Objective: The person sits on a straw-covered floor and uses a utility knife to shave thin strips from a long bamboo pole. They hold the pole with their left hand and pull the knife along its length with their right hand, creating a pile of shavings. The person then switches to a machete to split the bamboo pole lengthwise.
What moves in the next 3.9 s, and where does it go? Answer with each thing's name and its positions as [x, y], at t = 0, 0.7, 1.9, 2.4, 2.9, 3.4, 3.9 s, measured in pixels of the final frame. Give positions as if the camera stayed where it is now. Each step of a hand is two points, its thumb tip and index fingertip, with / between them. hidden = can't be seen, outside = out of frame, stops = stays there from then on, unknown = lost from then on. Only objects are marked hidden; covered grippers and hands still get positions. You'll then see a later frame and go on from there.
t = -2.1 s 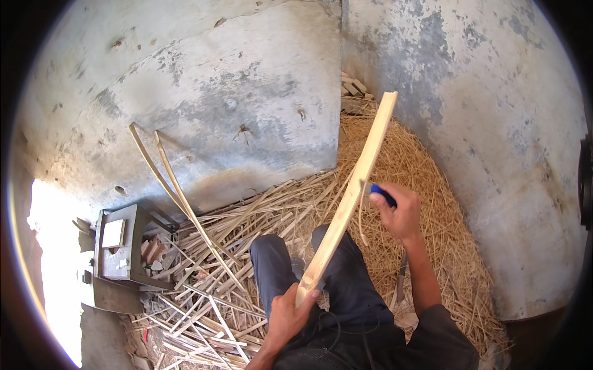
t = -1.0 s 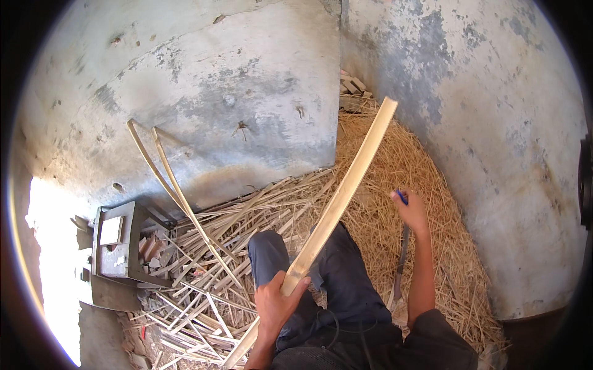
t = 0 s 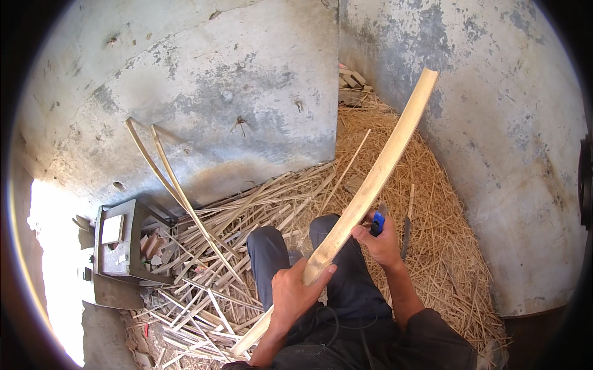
long wide split bamboo pole: [352, 215] [350, 201] [334, 223] [334, 243] [314, 236] [336, 210] [338, 208]
blue utility knife: [378, 223] [347, 252] [375, 197] [411, 147] [412, 195] [349, 238] [342, 244]
left hand: [334, 268]/[311, 275] [336, 265]/[317, 262] [319, 278]/[296, 285] [311, 300]/[289, 304] [299, 283]/[288, 287] [320, 258]/[309, 262] [323, 258]/[311, 263]
right hand: [351, 229]/[351, 218] [336, 259]/[346, 244] [370, 196]/[377, 187] [406, 142]/[409, 142] [400, 193]/[412, 199] [343, 244]/[350, 230] [335, 250]/[342, 236]

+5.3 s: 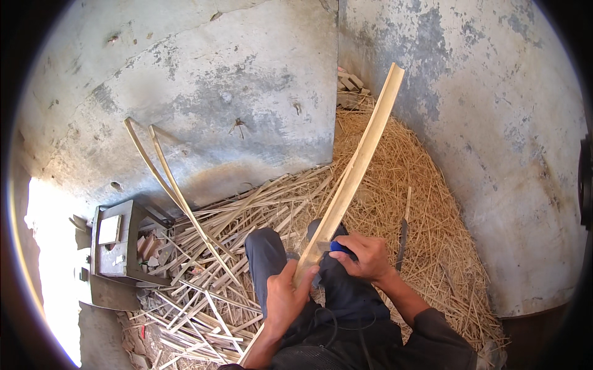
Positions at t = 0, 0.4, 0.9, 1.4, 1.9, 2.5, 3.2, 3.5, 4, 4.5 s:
long wide split bamboo pole: [335, 213] [333, 221] [336, 216] [335, 213] [333, 213] [341, 237] [326, 238] [317, 256] [236, 157] [133, 200]
blue utility knife: [339, 248] [372, 209] [339, 249] [342, 242] [342, 241] [396, 178] [389, 155] [416, 165] [401, 230] [379, 207]
left hand: [314, 268]/[306, 278] [313, 277]/[303, 285] [318, 268]/[305, 276] [316, 268]/[302, 276] [312, 270]/[299, 280] [312, 294]/[298, 303] [295, 301]/[281, 308] [280, 317]/[271, 317] [219, 251]/[218, 251] [129, 204]/[149, 180]
right hand: [331, 255]/[338, 241] [362, 214]/[369, 206] [331, 256]/[338, 243] [333, 248]/[341, 236] [334, 246]/[344, 235] [389, 177]/[392, 173] [383, 154]/[387, 154] [408, 158]/[412, 161] [389, 230]/[398, 235] [369, 205]/[366, 202]

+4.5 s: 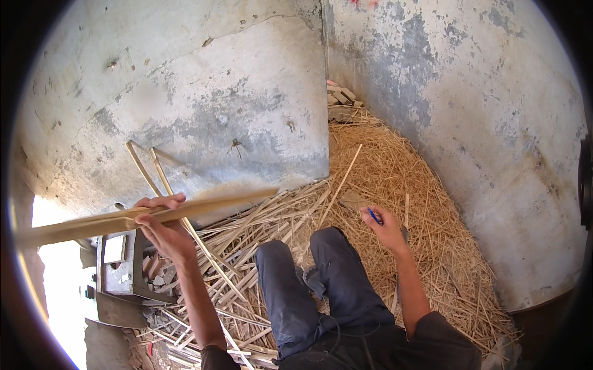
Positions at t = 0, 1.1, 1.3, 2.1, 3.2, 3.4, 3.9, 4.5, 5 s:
long wide split bamboo pole: [139, 218] [330, 250] [345, 259] [352, 184] [366, 164] [368, 153] [366, 151] [348, 152] [341, 153]
blue utility knife: [374, 216] [417, 208] [419, 202] [421, 195] [387, 189] [386, 189] [351, 256] [342, 261] [339, 259]
left hand: [136, 222]/[153, 200] [314, 309]/[308, 291] [283, 309]/[256, 269] [299, 300]/[290, 305] [316, 289]/[308, 283] [324, 289]/[314, 285] [342, 280]/[328, 267] [344, 269]/[332, 263] [335, 268]/[328, 265]
right hand: [364, 215]/[361, 212] [420, 185]/[406, 192] [420, 179]/[407, 189] [432, 176]/[414, 167] [357, 191]/[358, 182] [365, 185]/[362, 176] [342, 266]/[349, 250] [337, 268]/[342, 254] [335, 264]/[341, 252]

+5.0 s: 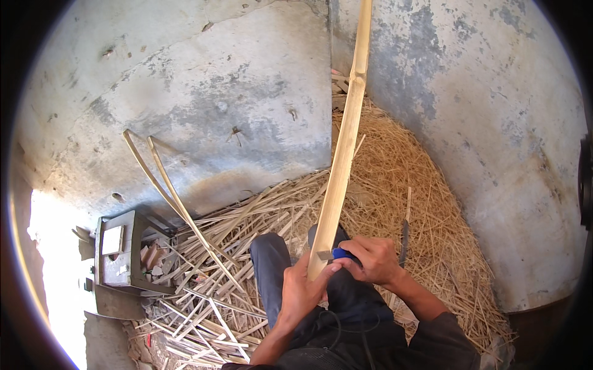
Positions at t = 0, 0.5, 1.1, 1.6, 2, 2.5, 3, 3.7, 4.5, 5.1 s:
long wide split bamboo pole: [347, 143] [339, 143] [367, 179] [362, 158] [369, 148] [357, 139] [356, 138] [347, 144] [343, 148] [307, 169]
blue utility knife: [341, 254] [336, 250] [406, 170] [374, 217] [367, 222] [349, 246] [341, 259] [346, 235] [351, 232] [389, 260]
left hand: [337, 264]/[329, 261] [328, 264]/[323, 260] [327, 298]/[322, 298] [332, 284]/[326, 280] [323, 268]/[313, 256] [339, 267]/[320, 254] [338, 263]/[321, 260] [324, 266]/[313, 269] [316, 271]/[314, 275] [265, 270]/[257, 268]
right hand: [337, 260]/[343, 247] [330, 257]/[339, 244] [401, 162]/[399, 168] [355, 220]/[349, 216] [341, 224]/[341, 221] [341, 252]/[347, 237] [335, 264]/[343, 250] [339, 242]/[347, 229] [340, 239]/[341, 236] [375, 266]/[380, 265]

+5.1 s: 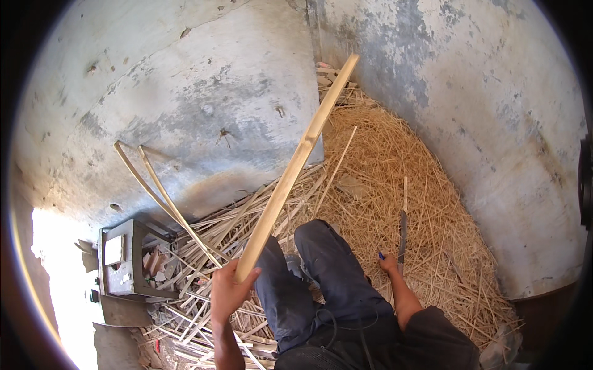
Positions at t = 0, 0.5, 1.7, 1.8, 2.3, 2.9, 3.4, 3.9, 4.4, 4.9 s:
long wide split bamboo pole: [296, 166] [288, 199] [272, 160] [273, 155] [287, 143] [298, 133] [325, 132] [333, 133] [328, 142] [323, 142]
blue utility knife: [382, 256] hidden hidden hidden [384, 271] stops
machete: [402, 242] [402, 242] [402, 242] [402, 242] [405, 244] [406, 244] [427, 204] [365, 160] [342, 166] [337, 148]
left hand: [259, 270]/[252, 269] [219, 264]/[206, 258] [235, 149]/[234, 123] [241, 144]/[240, 112] [259, 99]/[280, 80] [277, 46]/[288, 51] [328, 49]/[340, 41] [339, 46]/[340, 46] [332, 50]/[334, 47] [326, 52]/[330, 50]
right hand: [377, 259]/[382, 258] [380, 260]/[383, 257] [370, 270]/[372, 266] [369, 269]/[373, 264] [393, 277]/[402, 276] [396, 269]/[407, 264] [413, 233]/[403, 241] [357, 187]/[341, 207] [339, 181]/[329, 201] [340, 156]/[329, 183]

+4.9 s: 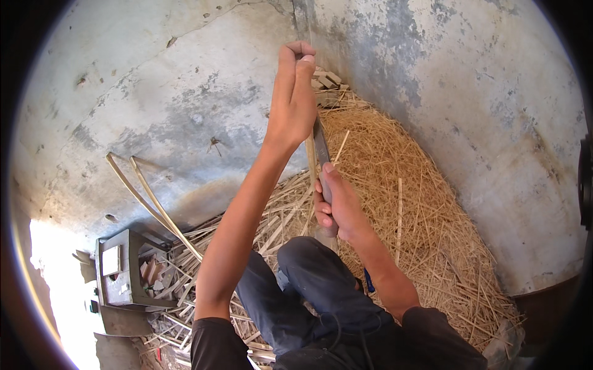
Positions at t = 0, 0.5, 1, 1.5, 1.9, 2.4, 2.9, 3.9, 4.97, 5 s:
long wide split bamboo pole: [310, 153] [295, 143] [286, 141] [280, 144] [265, 140] [270, 139] [284, 141] [297, 140] [312, 128] [312, 128]
machete: [323, 159] [316, 192] [311, 190] [289, 153] [328, 234] [348, 201] [343, 173] [324, 180] [324, 165] [325, 165]
left hand: [310, 59]/[315, 56] [282, 57]/[290, 57] [266, 61]/[273, 60] [254, 62]/[264, 61] [237, 72]/[247, 68] [235, 76]/[240, 78] [248, 68]/[253, 78] [273, 56]/[281, 51] [297, 49]/[310, 50] [298, 47]/[312, 51]
right hand: [329, 164]/[319, 191] [321, 197]/[317, 217] [320, 208]/[319, 225] [292, 194]/[301, 205] [336, 261]/[340, 259] [347, 232]/[348, 241] [350, 212]/[333, 222] [337, 206]/[326, 225] [339, 200]/[322, 219] [339, 199]/[322, 219]

